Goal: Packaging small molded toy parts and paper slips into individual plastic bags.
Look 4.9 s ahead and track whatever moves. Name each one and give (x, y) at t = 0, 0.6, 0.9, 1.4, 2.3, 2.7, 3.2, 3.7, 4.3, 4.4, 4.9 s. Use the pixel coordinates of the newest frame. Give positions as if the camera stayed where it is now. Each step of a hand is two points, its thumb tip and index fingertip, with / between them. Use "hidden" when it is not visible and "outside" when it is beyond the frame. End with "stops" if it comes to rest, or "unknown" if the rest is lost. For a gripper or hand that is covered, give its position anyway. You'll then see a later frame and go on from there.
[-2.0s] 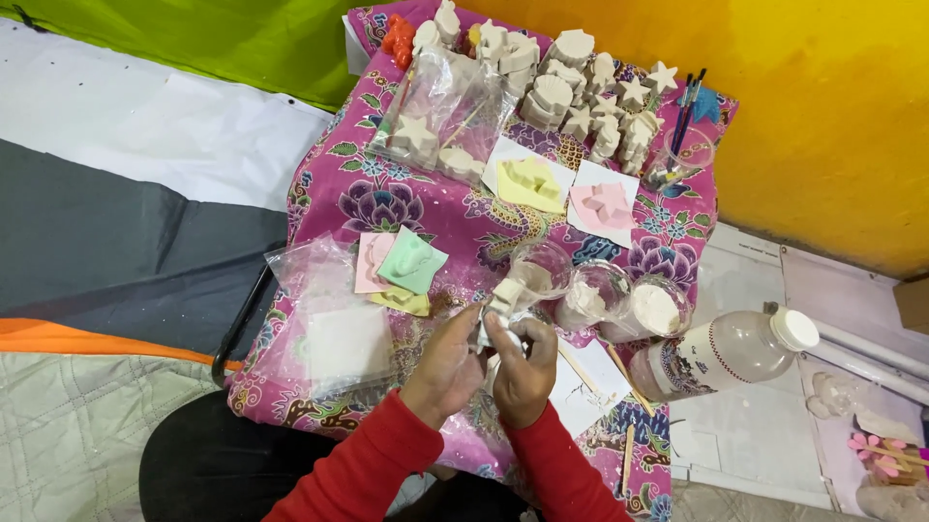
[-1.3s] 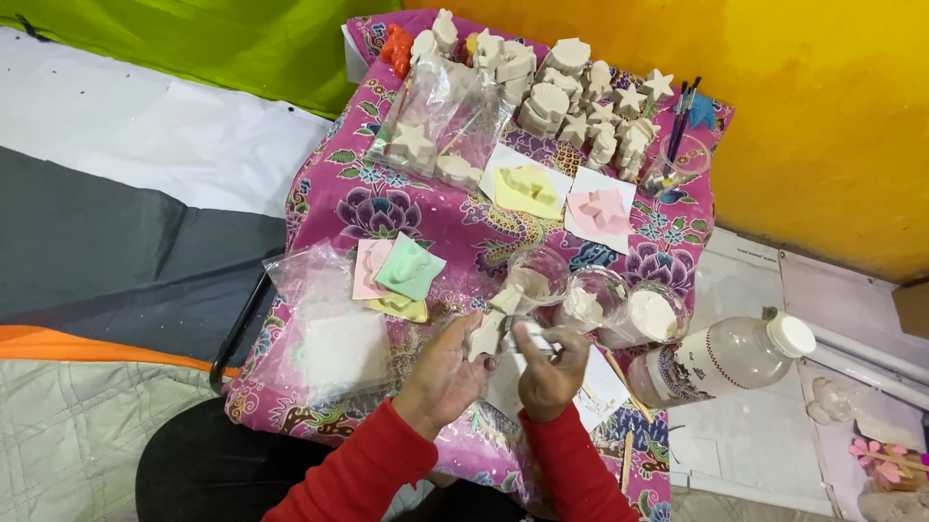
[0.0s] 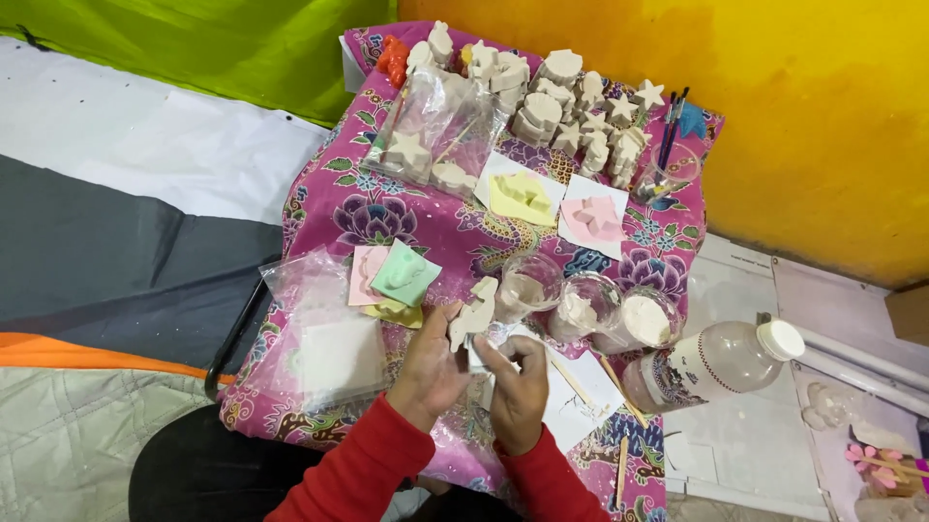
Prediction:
white plaster dolphin figure: (473, 315) (466, 305) (467, 293) (514, 251) (507, 279) (505, 286) (499, 296) (501, 299) (492, 299) (491, 292) (474, 291)
folded gray-white sandpaper piece: (491, 348) (494, 341) (502, 339) (517, 286) (520, 319) (503, 322) (515, 311) (503, 334) (510, 331) (512, 330) (496, 328)
left hand: (453, 306)/(463, 311) (431, 283)/(468, 296) (455, 281)/(468, 280) (505, 240)/(508, 261) (496, 266)/(503, 282) (491, 280)/(502, 293) (486, 279)/(492, 300) (488, 288)/(497, 305) (482, 284)/(489, 302) (471, 277)/(486, 291) (454, 287)/(466, 278)
right hand: (489, 358)/(477, 340) (493, 346)/(485, 333) (515, 340)/(502, 331) (524, 293)/(513, 280) (529, 327)/(515, 309) (507, 332)/(493, 320) (516, 318)/(511, 292) (508, 341)/(497, 325) (517, 349)/(499, 330) (521, 347)/(510, 329) (502, 346)/(497, 321)

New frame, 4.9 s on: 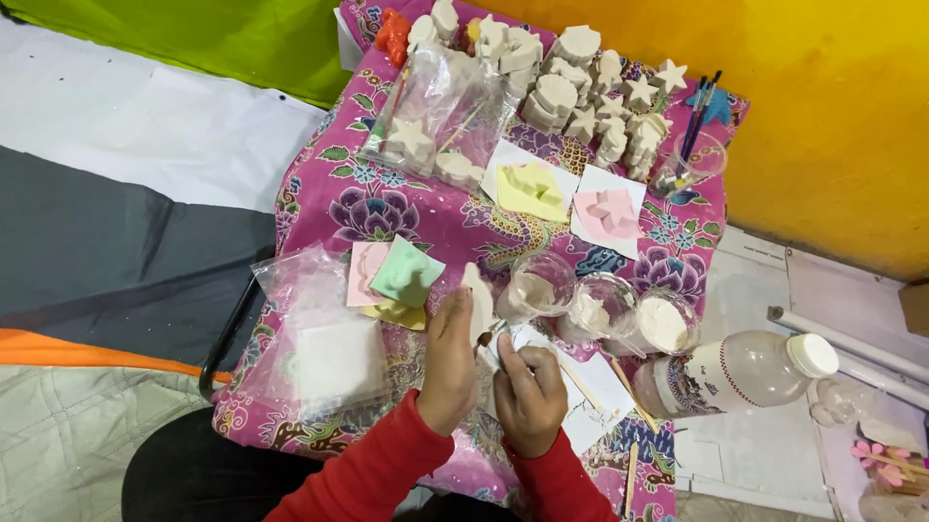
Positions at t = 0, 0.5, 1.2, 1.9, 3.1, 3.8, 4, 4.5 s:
white plaster dolphin figure: (478, 302) (469, 313) (471, 316) (469, 319) (470, 304) stops
folded gray-white sandpaper piece: (501, 344) (501, 344) (498, 344) (495, 342) (485, 352) (482, 359) (499, 355) (501, 354)
left hand: (457, 298)/(470, 286) (455, 309)/(466, 307) (454, 312)/(455, 298) (448, 310)/(454, 297) (453, 290)/(480, 288) (457, 294)/(484, 295) stops
right hand: (507, 362)/(503, 337) (517, 352)/(508, 332) (501, 339)/(489, 317) (506, 335)/(498, 319) (489, 358)/(476, 339) (489, 366)/(479, 350) (502, 363)/(490, 348) (513, 366)/(501, 342)

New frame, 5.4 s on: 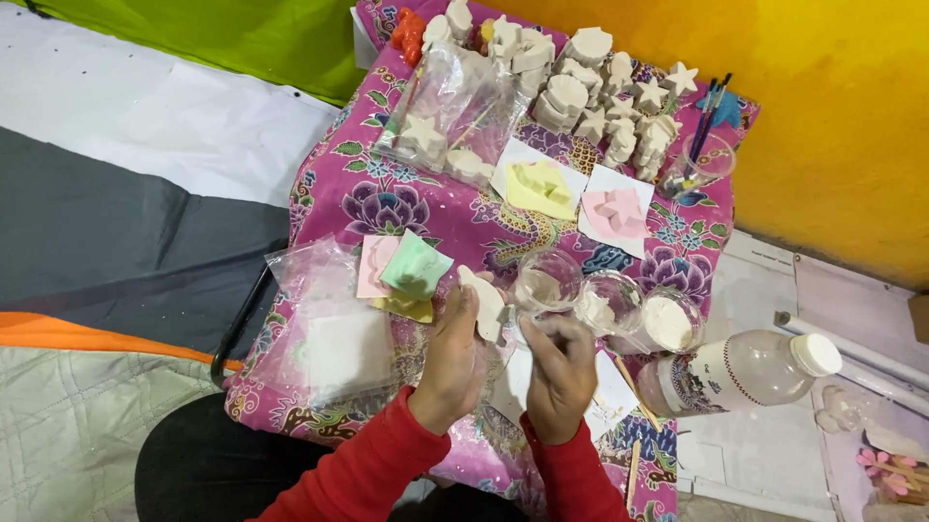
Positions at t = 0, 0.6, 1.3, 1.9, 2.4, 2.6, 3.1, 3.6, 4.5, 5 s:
white plaster dolphin figure: (483, 303) (487, 300) (494, 307) (495, 312) (489, 306) (489, 313) (490, 326) (490, 329) (510, 321) (508, 328)
folded gray-white sandpaper piece: (512, 329) (494, 341) (522, 344) (512, 351) (503, 350) (521, 349) (531, 335) (522, 341) (520, 346) (523, 349)
left hand: (469, 292)/(498, 280) (466, 296)/(480, 306) (476, 296)/(493, 303) (481, 308)/(501, 298) (471, 298)/(488, 297) (471, 293)/(500, 285) (474, 298)/(497, 308) (479, 305)/(498, 316) (500, 310)/(516, 301) (501, 313)/(515, 306)
right hand: (532, 335)/(523, 320) (509, 344)/(489, 328) (528, 357)/(510, 340) (510, 369)/(501, 345) (505, 361)/(492, 338) (529, 353)/(517, 334) (542, 314)/(519, 300) (537, 346)/(516, 328) (526, 376)/(500, 360) (551, 390)/(504, 362)

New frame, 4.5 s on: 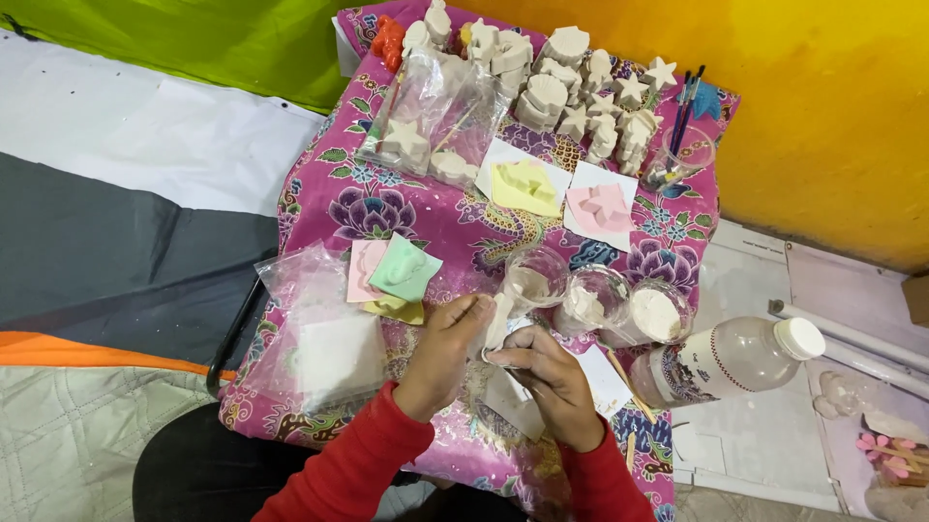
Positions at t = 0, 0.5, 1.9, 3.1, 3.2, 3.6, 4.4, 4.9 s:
white plaster dolphin figure: (498, 320) (497, 327) (480, 324) (463, 322) (461, 324) (458, 320) (447, 320) (459, 320)
folded gray-white sandpaper piece: (508, 344) (511, 347) (500, 336) (475, 357) (471, 357) (464, 375) (447, 375) (472, 360)
left hand: (488, 309)/(504, 301) (489, 312)/(503, 305) (469, 299)/(485, 296) (458, 304)/(468, 295) (459, 304)/(466, 299) (455, 299)/(460, 301) (442, 296)/(448, 300) (454, 299)/(460, 297)
right hand: (515, 373)/(488, 358) (541, 387)/(493, 360) (504, 354)/(492, 325) (474, 354)/(470, 338) (471, 357)/(469, 341) (472, 381)/(458, 359) (462, 383)/(449, 359) (475, 346)/(468, 326)

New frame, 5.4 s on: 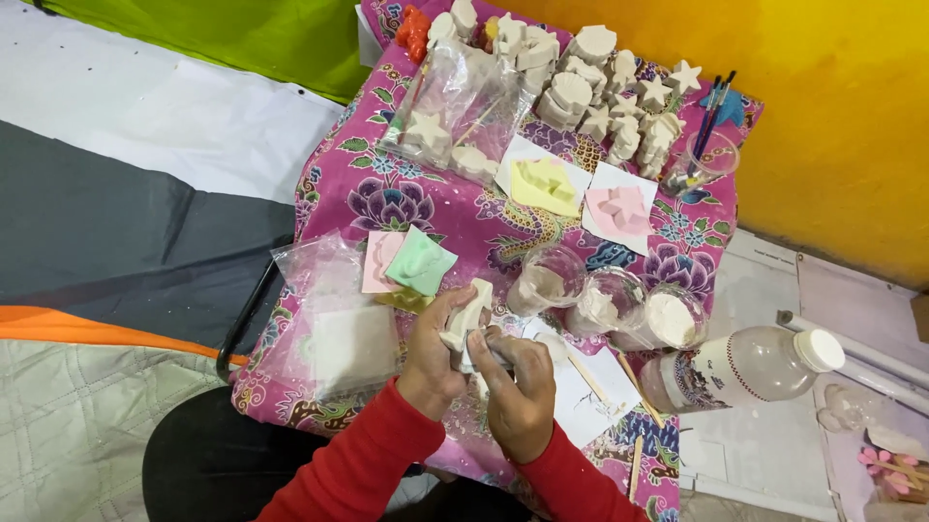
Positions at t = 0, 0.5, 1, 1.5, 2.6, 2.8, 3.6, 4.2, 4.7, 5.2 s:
white plaster dolphin figure: (466, 316) (469, 332) (458, 319) (466, 326) (485, 354) (482, 361) (485, 357) (491, 358) (485, 355) (476, 354)
folded gray-white sandpaper piece: (476, 355) (484, 343) (492, 372) (486, 367) (507, 342) (509, 343) (508, 341) (505, 354) stops
left hand: (463, 296)/(469, 294) (464, 299)/(478, 302) (450, 286)/(466, 287) (458, 285)/(477, 289) (508, 313)/(507, 322) (516, 317)/(511, 326) (513, 311)/(492, 317) (494, 309)/(504, 312) (487, 309)/(496, 315) (476, 312)/(481, 312)
right hand: (475, 356)/(469, 335) (489, 328)/(482, 314) (500, 372)/(490, 350) (497, 380)/(486, 353) (521, 345)/(552, 331) (516, 347)/(555, 330) (515, 355)/(529, 360) (513, 367)/(521, 370) stops

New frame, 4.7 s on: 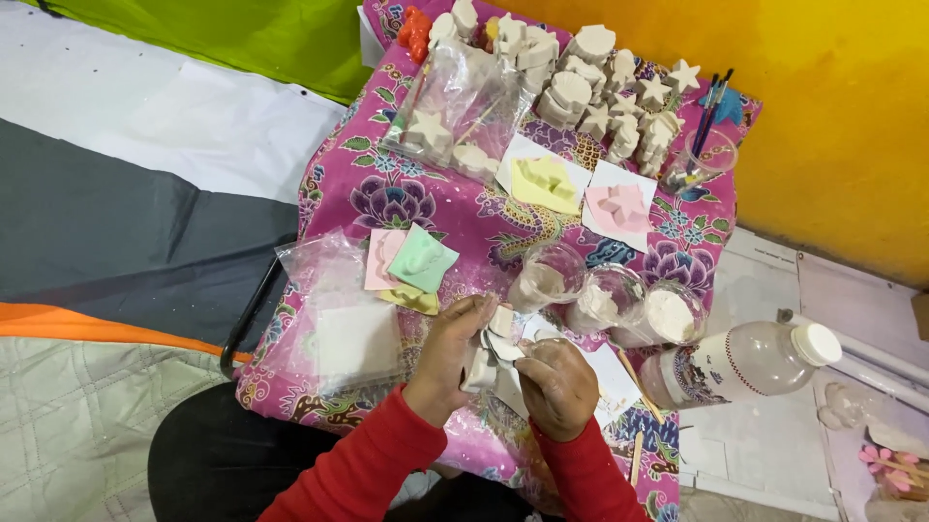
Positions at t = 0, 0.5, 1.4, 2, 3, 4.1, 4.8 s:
white plaster dolphin figure: (486, 349) (477, 349) (467, 343) (472, 346) (464, 342) (448, 327) (439, 328)
folded gray-white sandpaper piece: (504, 347) (504, 348) (493, 350) (503, 332) (492, 388) (542, 378) (542, 378)
left hand: (488, 304)/(497, 310) (477, 308)/(482, 307) (464, 297)/(466, 305) (477, 305)/(479, 312) (465, 302)/(469, 310) (402, 302)/(398, 293) (337, 337)/(348, 332)
right hand: (515, 356)/(520, 364) (512, 362)/(516, 368) (501, 366)/(495, 336) (508, 336)/(514, 311) (512, 403)/(503, 380) (459, 355)/(459, 317) (450, 357)/(452, 317)

